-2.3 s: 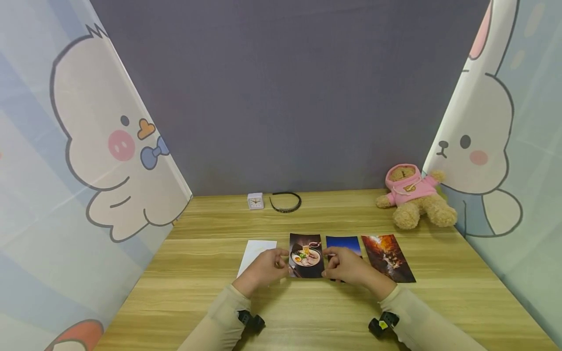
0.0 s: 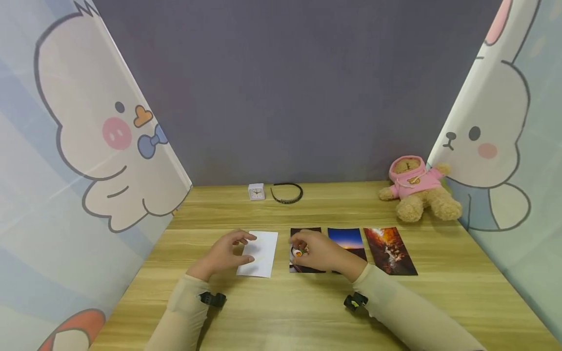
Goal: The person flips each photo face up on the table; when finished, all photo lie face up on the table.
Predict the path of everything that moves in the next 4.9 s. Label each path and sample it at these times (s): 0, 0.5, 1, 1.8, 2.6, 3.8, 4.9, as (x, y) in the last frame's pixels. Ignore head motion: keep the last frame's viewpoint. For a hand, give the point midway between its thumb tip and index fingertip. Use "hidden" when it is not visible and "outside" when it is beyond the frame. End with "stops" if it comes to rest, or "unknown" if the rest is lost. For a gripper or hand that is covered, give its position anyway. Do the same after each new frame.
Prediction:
pink sky photo with four silhouettes: (258, 253) (258, 253) (258, 254) (258, 250) (263, 239) (260, 238) (264, 230)
left hand: (252, 254) (246, 263) (245, 266) (246, 267) (246, 250) (247, 239) (251, 240)
right hand: (289, 257) (271, 260) (265, 267) (264, 271) (266, 257) (272, 243) (275, 228)

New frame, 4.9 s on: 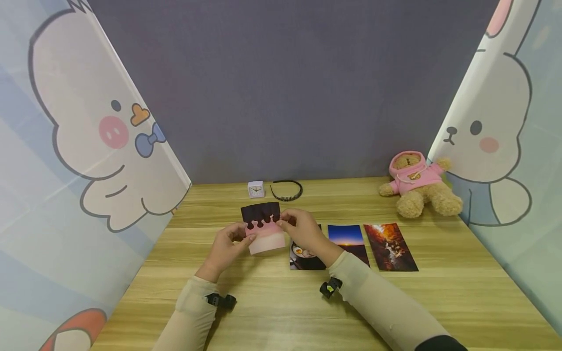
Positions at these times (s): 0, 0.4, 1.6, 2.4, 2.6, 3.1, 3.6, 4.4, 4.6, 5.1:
right hand: (276, 226) (278, 223) (280, 222) (278, 219) (278, 219) (280, 220) (285, 218) (286, 217) (285, 217) (280, 222)

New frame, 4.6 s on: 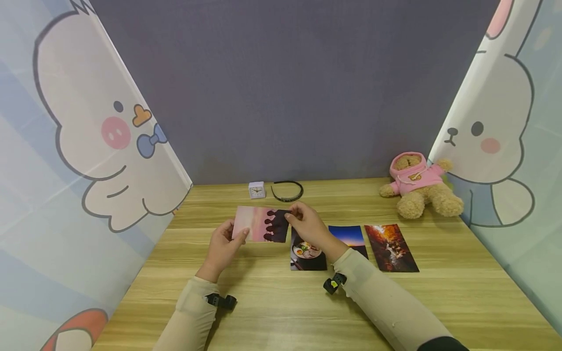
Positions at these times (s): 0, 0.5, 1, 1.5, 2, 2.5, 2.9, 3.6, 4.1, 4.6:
pink sky photo with four silhouettes: (262, 224) (260, 230) (259, 230) (259, 231) (259, 226) (261, 217) (261, 217) (263, 220) (264, 225) (266, 239)
right hand: (285, 218) (280, 223) (278, 227) (278, 230) (279, 228) (279, 227) (278, 228) (278, 228) (279, 232) (280, 244)

